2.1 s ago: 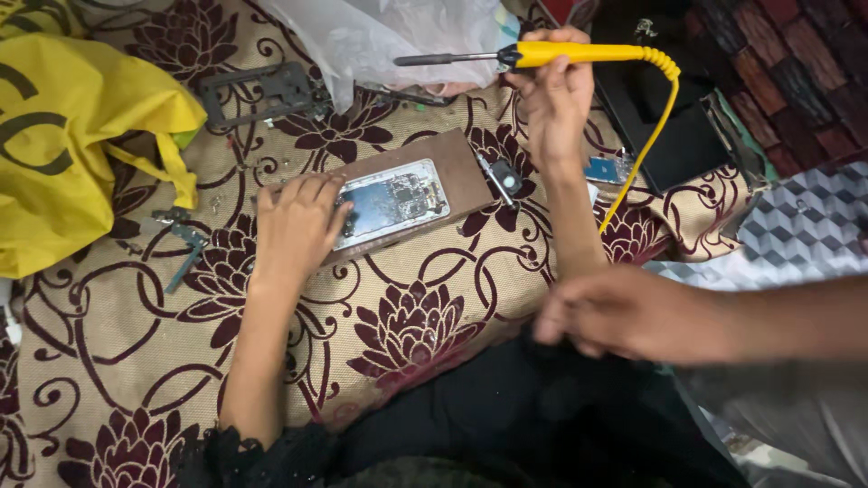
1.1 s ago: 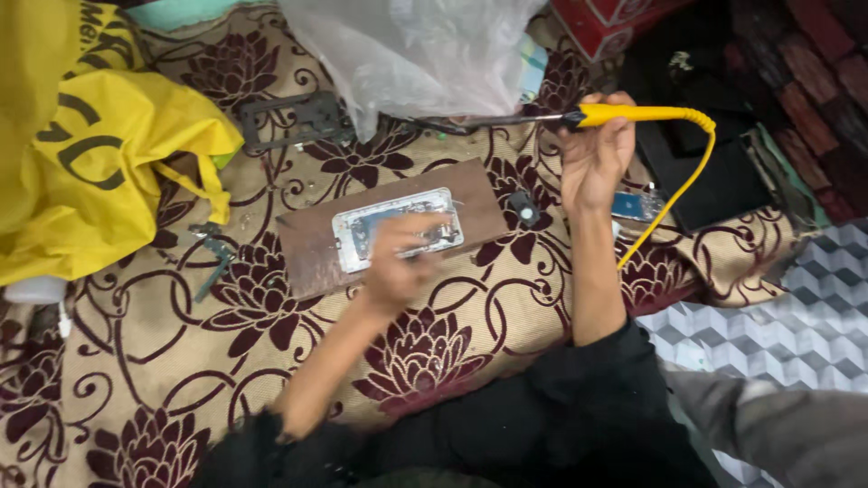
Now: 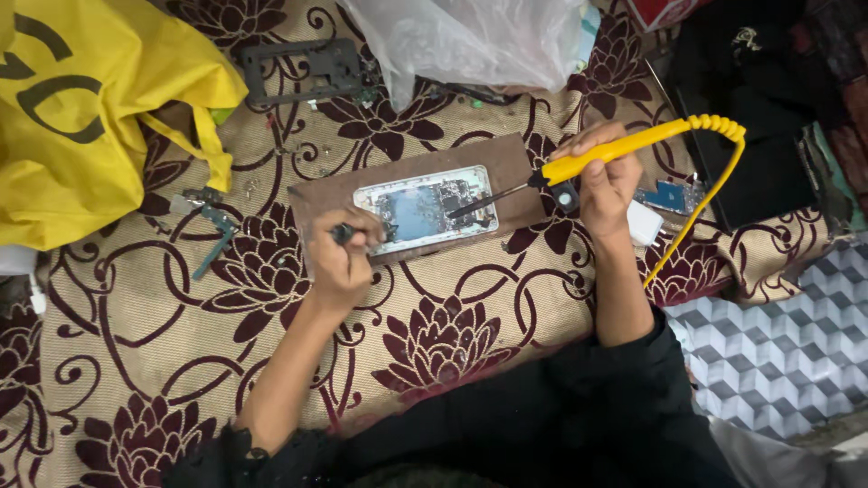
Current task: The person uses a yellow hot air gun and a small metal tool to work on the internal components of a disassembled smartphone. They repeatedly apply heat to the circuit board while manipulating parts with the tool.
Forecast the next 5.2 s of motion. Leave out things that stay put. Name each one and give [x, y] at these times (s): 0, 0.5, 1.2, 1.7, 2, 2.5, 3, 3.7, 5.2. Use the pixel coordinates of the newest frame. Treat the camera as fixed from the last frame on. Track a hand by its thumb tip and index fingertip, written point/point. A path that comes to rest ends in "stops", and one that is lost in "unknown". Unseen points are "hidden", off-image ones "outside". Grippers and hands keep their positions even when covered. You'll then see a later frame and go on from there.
yellow soldering iron: [567, 168] [552, 177] [548, 190] [550, 194] [551, 189] [545, 194] [545, 192] [547, 197] [544, 200]
small metal screwdriver with black cap: [358, 233] [357, 234] [358, 231] [360, 234] [360, 235] [357, 238] [353, 232] [358, 240] [371, 252]
left hand: [361, 234]/[360, 224] [357, 228]/[357, 224] [366, 235]/[357, 222] [367, 237]/[362, 228] [368, 239]/[360, 227] [362, 232]/[362, 228] [361, 237]/[355, 222] [362, 242]/[361, 233] [379, 247]/[370, 282]
right hand: [594, 164]/[581, 148] [570, 174]/[562, 159] [560, 193]/[559, 180] [560, 198]/[560, 187] [568, 191]/[562, 177] [560, 197]/[555, 184] [558, 198]/[559, 184] [558, 203]/[559, 188] [557, 207]/[557, 193]

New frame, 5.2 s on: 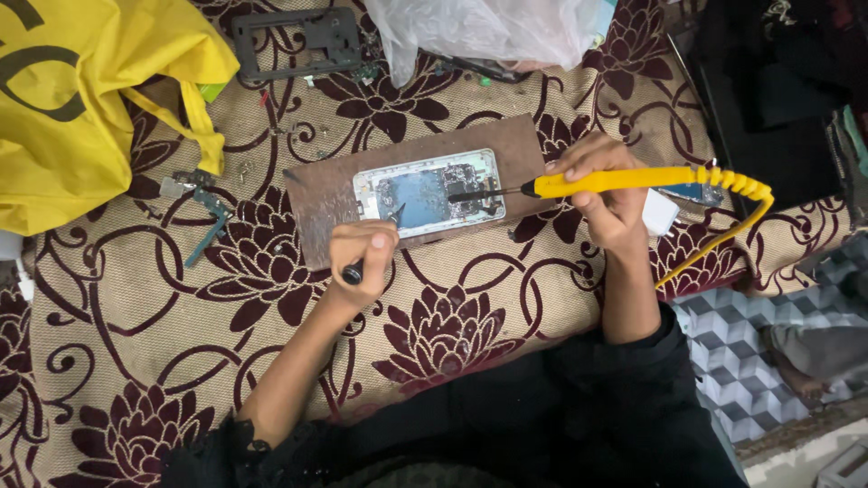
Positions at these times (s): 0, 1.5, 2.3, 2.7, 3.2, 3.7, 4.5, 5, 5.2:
yellow soldering iron: [560, 184] [567, 192] [569, 192] [573, 191] [571, 196] [569, 201] [572, 192] stops

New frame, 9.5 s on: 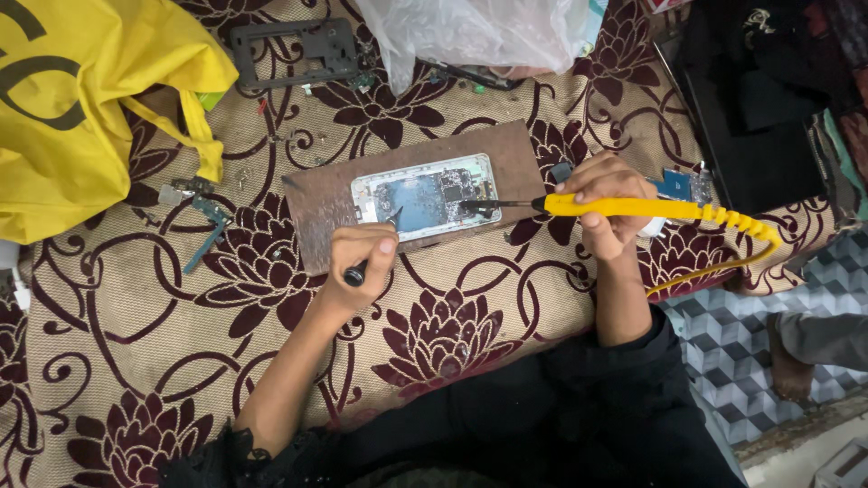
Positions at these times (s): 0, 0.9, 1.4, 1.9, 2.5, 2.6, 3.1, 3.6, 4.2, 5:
left hand: [389, 242]/[373, 274] [378, 238]/[369, 272] [385, 240]/[378, 276] [387, 243]/[375, 277] [384, 238]/[373, 274] [371, 232]/[362, 268] [362, 231]/[360, 268] stops
right hand: [586, 210]/[584, 195] [582, 218]/[582, 203] [577, 216]/[577, 201] [592, 215]/[591, 196] [582, 216]/[586, 200] [582, 217]/[585, 201] [585, 222]/[586, 205] [581, 219]/[582, 205] [585, 219]/[584, 203] [578, 230]/[577, 209]

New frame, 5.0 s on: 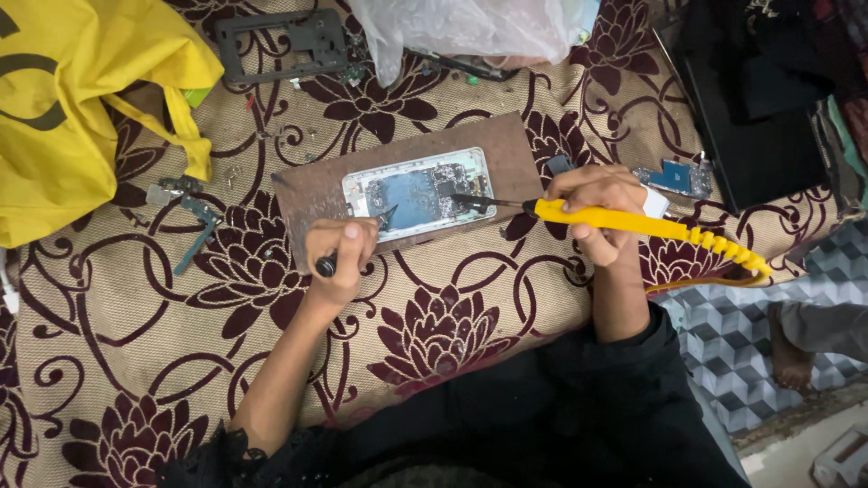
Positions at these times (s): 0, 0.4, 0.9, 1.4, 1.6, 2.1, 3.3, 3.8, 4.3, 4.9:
right hand: [573, 224]/[572, 203] [574, 220]/[573, 200] [582, 207]/[583, 192] [580, 212]/[580, 196] [582, 216]/[579, 198] [581, 218]/[581, 200] [574, 222]/[575, 206] [574, 220]/[575, 206] [588, 216]/[592, 203] [585, 216]/[586, 202]

